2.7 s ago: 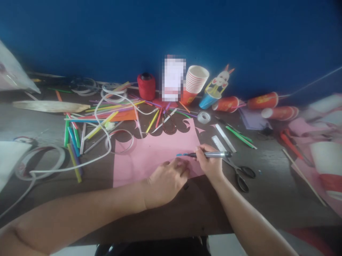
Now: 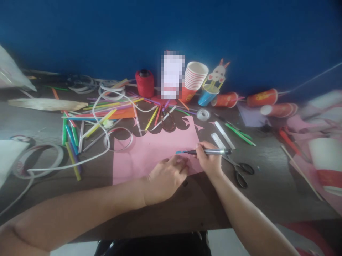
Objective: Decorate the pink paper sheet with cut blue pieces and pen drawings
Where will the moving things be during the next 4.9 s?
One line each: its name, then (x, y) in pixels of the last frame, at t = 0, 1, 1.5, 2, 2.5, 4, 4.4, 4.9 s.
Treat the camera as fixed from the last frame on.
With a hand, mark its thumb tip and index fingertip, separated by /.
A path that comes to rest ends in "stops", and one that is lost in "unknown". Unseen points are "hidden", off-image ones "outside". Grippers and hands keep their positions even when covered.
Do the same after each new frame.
black and silver marker: (207, 151) (201, 156) stops
right hand: (197, 145)/(196, 152) (193, 150)/(189, 155) stops

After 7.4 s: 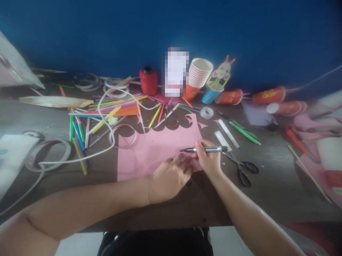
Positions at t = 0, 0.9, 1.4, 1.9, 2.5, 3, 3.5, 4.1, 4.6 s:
black and silver marker: (205, 149) (211, 147) (209, 148) (209, 148) (209, 147) (210, 147) (211, 147) (224, 146) (214, 149)
right hand: (196, 143)/(195, 151) (205, 140)/(205, 149) (203, 141)/(202, 150) (202, 141)/(201, 149) (203, 140)/(202, 148) (204, 140)/(202, 148) (205, 140)/(203, 148) (218, 138)/(215, 146) (207, 143)/(204, 149)

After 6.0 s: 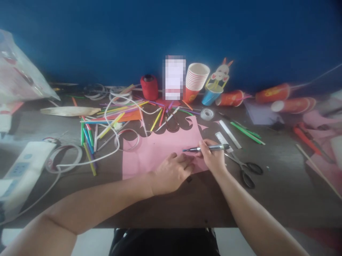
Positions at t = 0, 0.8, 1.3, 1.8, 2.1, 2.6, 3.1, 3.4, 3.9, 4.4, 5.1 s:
black and silver marker: (207, 148) (210, 147) (223, 157) (234, 177) (223, 182) (204, 171) (211, 172) (250, 150) (206, 144) stops
black marker cap: (189, 179) (189, 179) (186, 165) (186, 164) (186, 163) (186, 163) (185, 163) (238, 159) (214, 152) stops
thin black pen: (226, 117) (226, 117) (226, 117) (226, 117) (226, 117) (226, 117) (226, 117) (226, 117) (226, 117) (228, 113) (205, 132)
left hand: (188, 173)/(193, 166) (187, 173)/(194, 166) (191, 168)/(195, 160) (191, 166)/(193, 162) (188, 166)/(191, 164) (186, 162)/(187, 160) unknown
right hand: (200, 141)/(199, 150) (203, 140)/(201, 149) (213, 147)/(209, 155) (208, 162)/(205, 168) (198, 169)/(196, 171) (186, 163)/(186, 162) (194, 160)/(193, 164) (235, 130)/(235, 138) (234, 122)/(234, 122) (231, 117)/(231, 115) (208, 139)/(207, 140)

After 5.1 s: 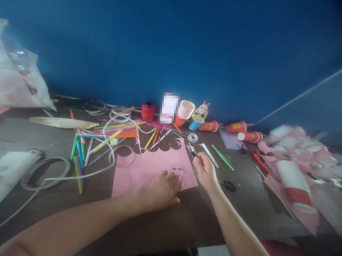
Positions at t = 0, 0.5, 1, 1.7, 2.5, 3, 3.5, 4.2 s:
thin black pen: (193, 152) (187, 167) (186, 192) (184, 189) (187, 192) (189, 192) (194, 196) (194, 196)
left hand: (179, 202)/(182, 184) (180, 194)/(182, 178) (182, 193)/(182, 183) (180, 192)/(182, 183) stops
right hand: (195, 158)/(195, 159) (191, 173)/(189, 173) (191, 194)/(183, 191) (186, 193)/(181, 190) (188, 195)/(184, 191) (192, 186)/(189, 189) (186, 169)/(182, 169) (186, 170)/(182, 169)

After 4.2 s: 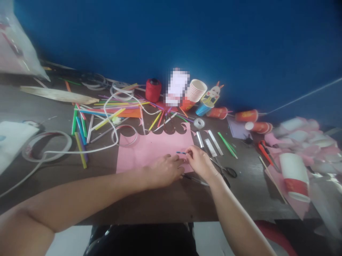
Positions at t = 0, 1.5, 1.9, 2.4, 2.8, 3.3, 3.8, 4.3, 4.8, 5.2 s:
right hand: (189, 154)/(186, 153) (187, 154)/(187, 156) stops

